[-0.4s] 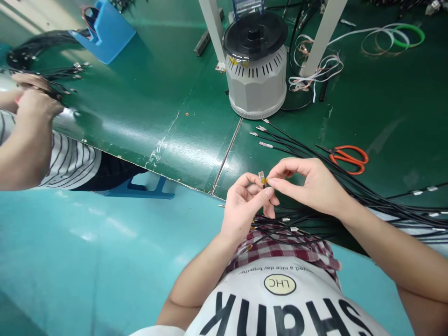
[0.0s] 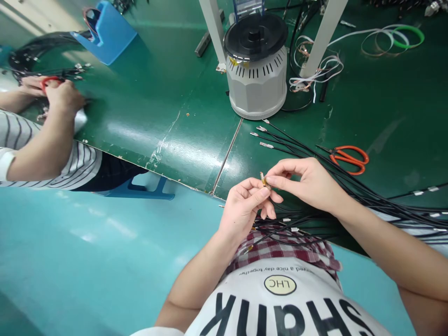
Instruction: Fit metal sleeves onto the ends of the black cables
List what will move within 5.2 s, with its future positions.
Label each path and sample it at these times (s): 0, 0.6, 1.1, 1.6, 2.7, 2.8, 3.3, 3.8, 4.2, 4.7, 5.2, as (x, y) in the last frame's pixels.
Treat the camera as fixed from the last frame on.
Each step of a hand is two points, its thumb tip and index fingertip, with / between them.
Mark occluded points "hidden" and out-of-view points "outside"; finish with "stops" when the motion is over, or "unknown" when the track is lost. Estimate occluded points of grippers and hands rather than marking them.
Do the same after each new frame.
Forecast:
black cable with metal connector: (267, 188) (267, 187) (266, 187) (267, 189) (263, 196) (261, 198) (266, 207) (260, 194) (261, 192) hidden hidden
black cable with metal connector: (279, 149) (279, 149) (279, 149) (279, 149) (282, 149) (282, 150) (276, 175) (280, 183) (280, 182) (273, 194) (272, 188)
left hand: (270, 188)/(266, 193) (268, 188)/(266, 194) (271, 189)/(264, 188) (270, 193)/(269, 196) (249, 183)/(258, 182) (249, 185)/(258, 185) (248, 190)/(253, 196) (250, 187)/(249, 187) (248, 178)/(254, 181) (254, 207)/(255, 198) (261, 183)/(264, 187)
right hand: (269, 182)/(267, 184) (267, 186)/(265, 183) (265, 184)/(266, 184) (268, 192)/(268, 185) (286, 155)/(285, 154) (288, 157)/(289, 152) (281, 179)/(280, 177) (275, 197)/(282, 192) (272, 197)/(280, 192) (275, 204)/(283, 211) (281, 201)/(283, 203)

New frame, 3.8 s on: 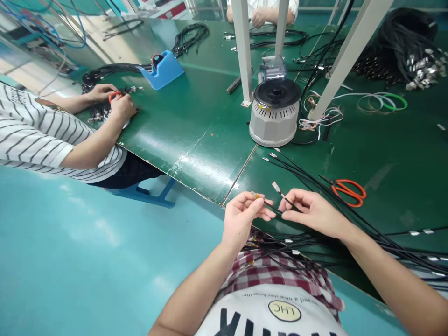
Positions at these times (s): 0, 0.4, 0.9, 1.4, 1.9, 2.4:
black cable with metal connector: (288, 201) (288, 200) (282, 209) (282, 203) (281, 207) (276, 208)
left hand: (264, 200)/(262, 201) (263, 193)/(267, 197) (264, 219)/(266, 211) (274, 198)/(275, 201) (270, 193)/(274, 196) (267, 194)/(270, 197)
right hand: (283, 212)/(288, 210) (281, 212)/(286, 210) (283, 217)/(288, 226) (288, 216)/(289, 219) (279, 158)/(275, 162) (268, 104)/(264, 112)

